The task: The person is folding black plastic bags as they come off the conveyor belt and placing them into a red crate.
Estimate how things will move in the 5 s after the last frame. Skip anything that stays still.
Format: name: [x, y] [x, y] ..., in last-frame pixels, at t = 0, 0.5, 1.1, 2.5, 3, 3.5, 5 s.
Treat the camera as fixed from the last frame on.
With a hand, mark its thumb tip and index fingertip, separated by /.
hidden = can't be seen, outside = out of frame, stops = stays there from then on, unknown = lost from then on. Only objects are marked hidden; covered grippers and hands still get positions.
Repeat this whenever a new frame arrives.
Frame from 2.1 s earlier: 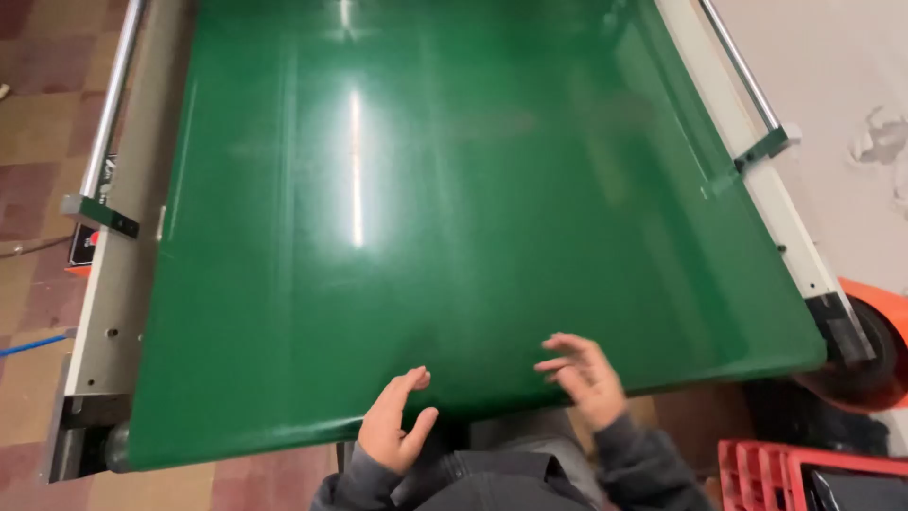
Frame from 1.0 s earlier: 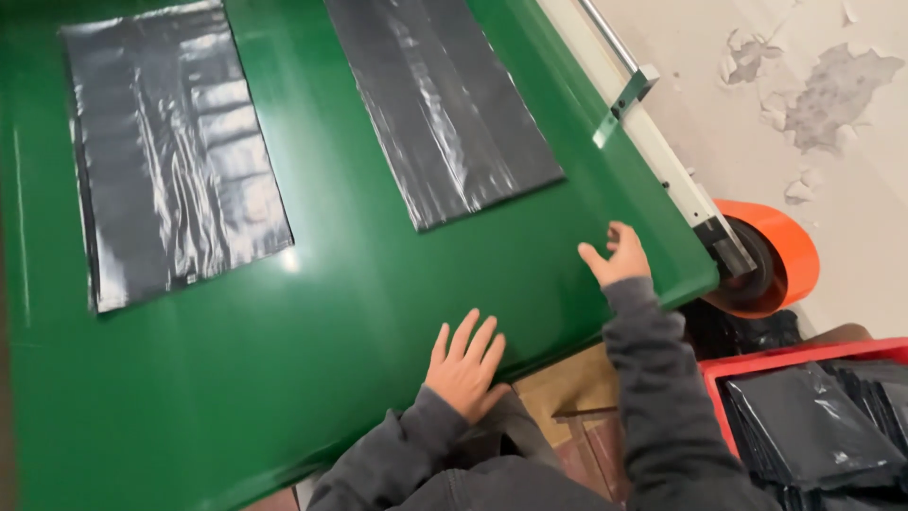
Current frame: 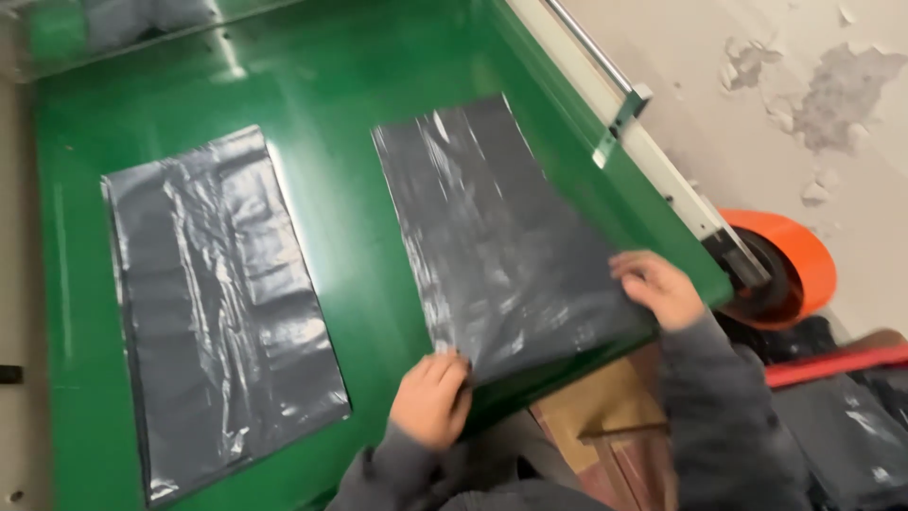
black plastic bag: [504, 241] [471, 247] [461, 219] [457, 254] [495, 266] [484, 282] [467, 245]
black plastic bag: [224, 305] [224, 305] [224, 305] [224, 305] [224, 305] [224, 305] [322, 270]
left hand: [465, 386]/[465, 370] [383, 218]/[392, 213] [399, 233]/[374, 213] [421, 321]/[407, 281] [471, 267]/[481, 291] [422, 328]/[394, 299] [216, 257]/[208, 258]
right hand: [628, 284]/[619, 274] [533, 198]/[542, 192] [494, 159]/[502, 125] [551, 266]/[542, 261] [510, 335]/[489, 327] [521, 294]/[530, 272] [333, 191]/[339, 171]

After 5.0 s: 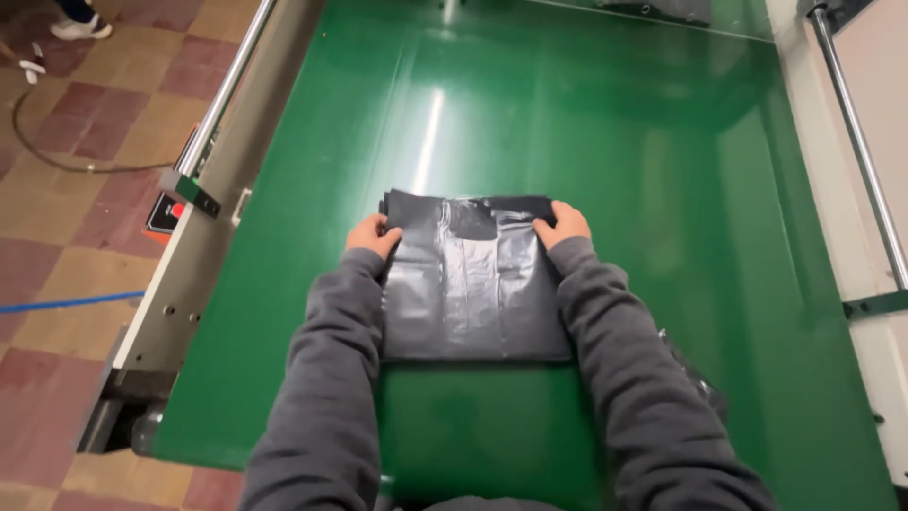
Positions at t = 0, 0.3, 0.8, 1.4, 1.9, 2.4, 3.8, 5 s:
black plastic bag: [698, 383] [698, 383] [698, 383] [698, 383] [698, 383] [698, 383] outside hidden
black plastic bag: [472, 280] [473, 278] [463, 321] [466, 320] [497, 345] [496, 350] outside hidden
left hand: [401, 228]/[391, 222] [418, 234]/[399, 211] [350, 270]/[405, 276] [401, 377]/[405, 364] [447, 316]/[459, 342] [477, 340]/[459, 333] [532, 396]/[537, 377] outside/[599, 463]
right hand: [534, 222]/[548, 205] [516, 219]/[525, 197] [540, 348]/[529, 338] [455, 398]/[435, 358] [527, 379]/[515, 375] [527, 381]/[512, 368] outside [740, 413]/[809, 427]

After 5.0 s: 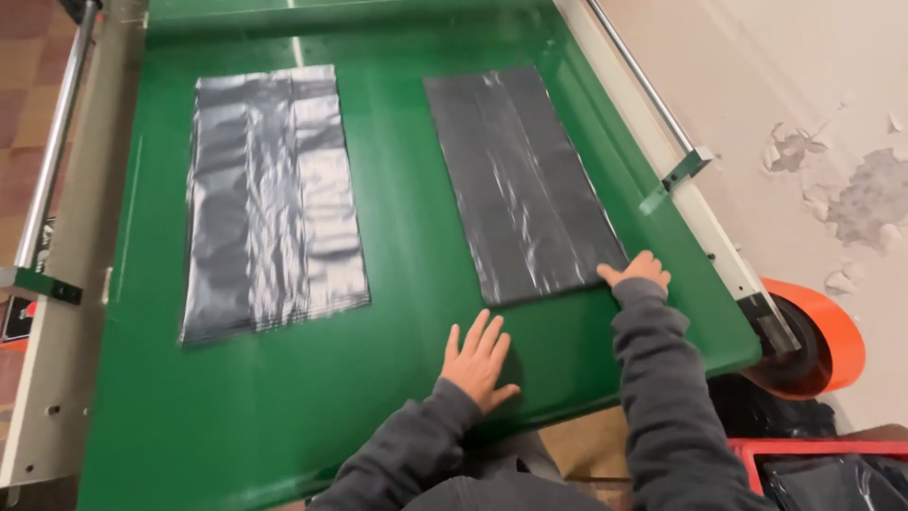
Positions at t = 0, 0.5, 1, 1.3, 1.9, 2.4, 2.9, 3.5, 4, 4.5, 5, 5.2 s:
black plastic bag: [519, 185] [547, 238] [500, 275] [494, 266] [496, 254] [499, 274] [502, 279] [528, 288] [530, 279] stops
black plastic bag: [274, 202] [274, 202] [274, 202] [274, 202] [274, 202] [274, 202] [274, 202] [274, 202] [274, 202] [245, 283] [335, 335] [357, 322]
left hand: [514, 392]/[502, 334] [534, 382]/[529, 374] [430, 268]/[425, 272] [427, 228]/[414, 224] [454, 234]/[443, 210] [387, 249]/[434, 253] [467, 331]/[467, 307] [488, 266]/[481, 275] [423, 348]/[387, 310] [328, 402]/[319, 382] [286, 502]/[280, 484] [251, 322]/[247, 324]
right hand: [600, 268]/[645, 258] [659, 294]/[663, 280] [606, 278]/[590, 262] [552, 207]/[550, 213] [526, 199]/[533, 177] [574, 278]/[563, 269] [549, 310]/[529, 278] [555, 300]/[545, 290] [514, 334]/[519, 314] [360, 385]/[339, 334] [464, 374]/[457, 364] [418, 267]/[411, 250]

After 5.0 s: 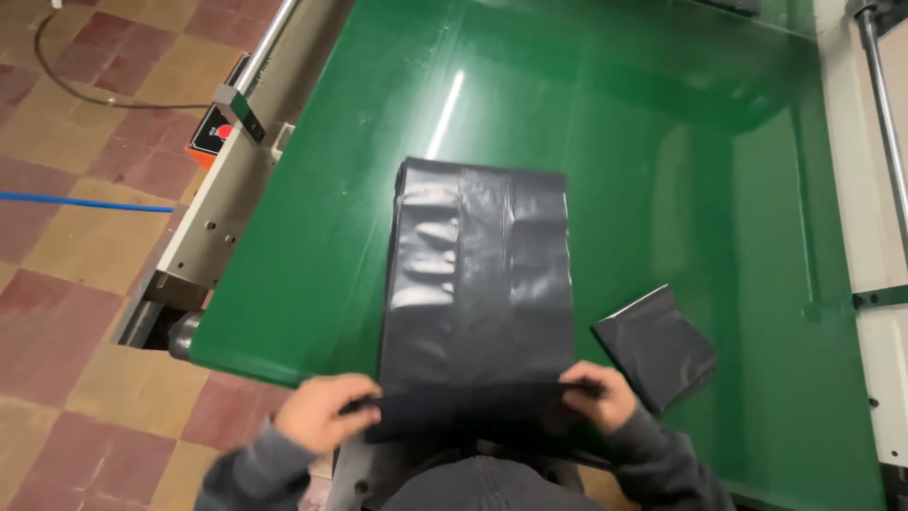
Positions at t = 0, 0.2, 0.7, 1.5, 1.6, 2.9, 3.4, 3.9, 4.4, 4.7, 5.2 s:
black plastic bag: [657, 348] [657, 348] [657, 348] [657, 348] [657, 348] [657, 348] [676, 362] [669, 353] [816, 510] outside outside
black plastic bag: [480, 295] [485, 293] [483, 272] [478, 303] [479, 299] [613, 349] [678, 351] [670, 345] [822, 506] outside outside
left hand: [375, 416]/[376, 397] [412, 243]/[405, 241] [429, 185]/[416, 179] [399, 280]/[395, 261] [433, 324]/[402, 275] [608, 353]/[606, 335] [681, 313]/[664, 302] [676, 324]/[649, 296] [829, 485]/[854, 472] [739, 433]/[750, 425] [609, 357]/[610, 344]
right hand: [567, 396]/[563, 382] [572, 271]/[571, 251] [536, 207]/[551, 178] [568, 332]/[560, 321] [566, 337]/[555, 318] [648, 373]/[680, 353] [736, 375]/[767, 365] [732, 369]/[774, 349] outside outside outside

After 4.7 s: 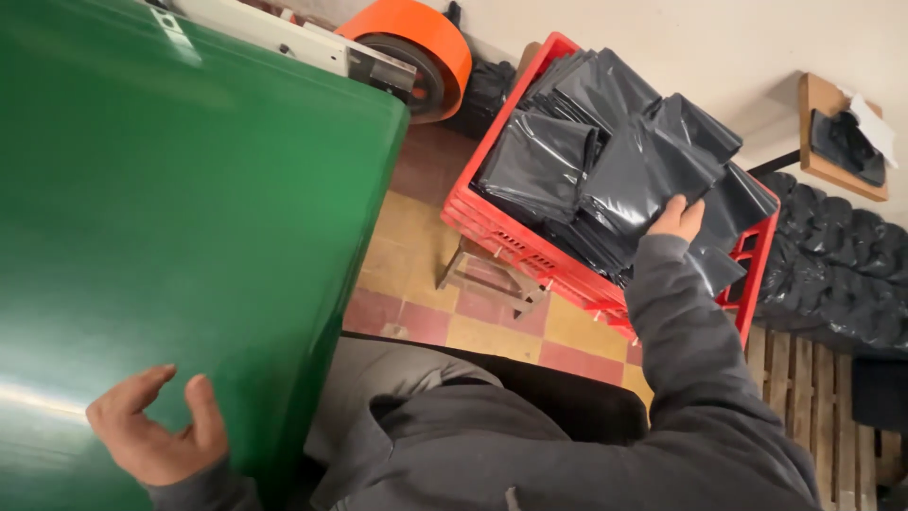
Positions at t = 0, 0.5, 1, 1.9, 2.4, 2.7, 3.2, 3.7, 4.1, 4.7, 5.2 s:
black plastic bag: hidden hidden outside [104, 303] [29, 462] [92, 412] [118, 357] [102, 407] [93, 441] [188, 344] [203, 325]
left hand: [192, 378]/[168, 381] [127, 478]/[104, 482] [205, 485]/[157, 502] [302, 407]/[247, 394] outside outside outside outside/[50, 420] outside [114, 390]/[156, 389] [89, 505]/outside
right hand: [681, 194]/[684, 186] [662, 195]/[679, 201] [384, 226]/[385, 202] [314, 239]/[327, 207] [305, 296]/[257, 290] [143, 292]/[150, 285] [79, 269]/[25, 228] [110, 342]/[78, 351] [201, 376]/[172, 382] [241, 356]/[234, 355] [244, 284]/[251, 277]

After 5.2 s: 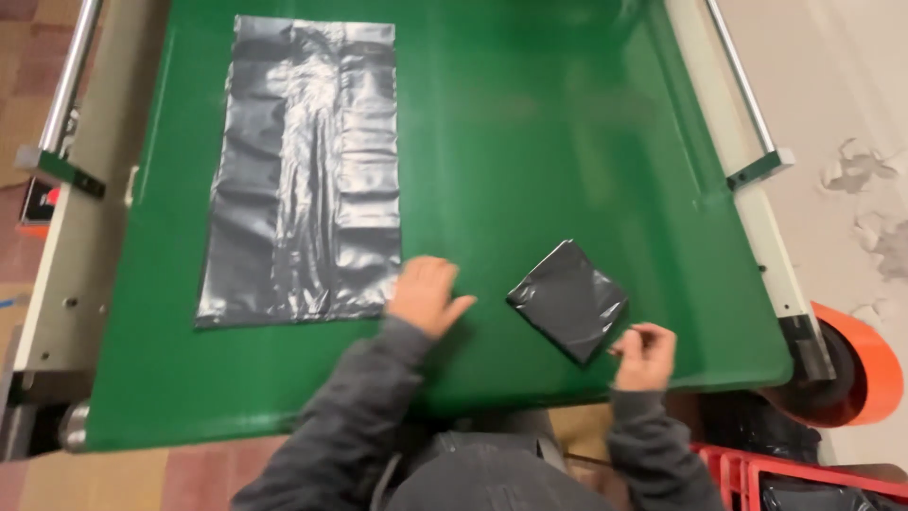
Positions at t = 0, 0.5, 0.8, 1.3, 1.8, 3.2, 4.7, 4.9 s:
black plastic bag: [569, 301] [569, 301] [569, 301] [569, 301] [569, 301] [569, 301] [564, 306] [581, 315]
black plastic bag: [308, 173] [292, 174] [319, 218] [380, 249] [387, 225] [390, 289] [556, 293] [560, 303]
left hand: [469, 301]/[451, 267] [361, 328]/[333, 292] [325, 369]/[320, 345] [285, 229]/[281, 226] [302, 178]/[287, 175] [373, 331]/[374, 332] [564, 276]/[554, 256] [593, 300]/[599, 279]
right hand: [630, 332]/[634, 333] [376, 292]/[368, 254] [401, 346]/[396, 342] [462, 220]/[464, 209] [419, 159]/[431, 135] [392, 356]/[381, 342] [604, 292]/[634, 252] [624, 307]/[635, 270]

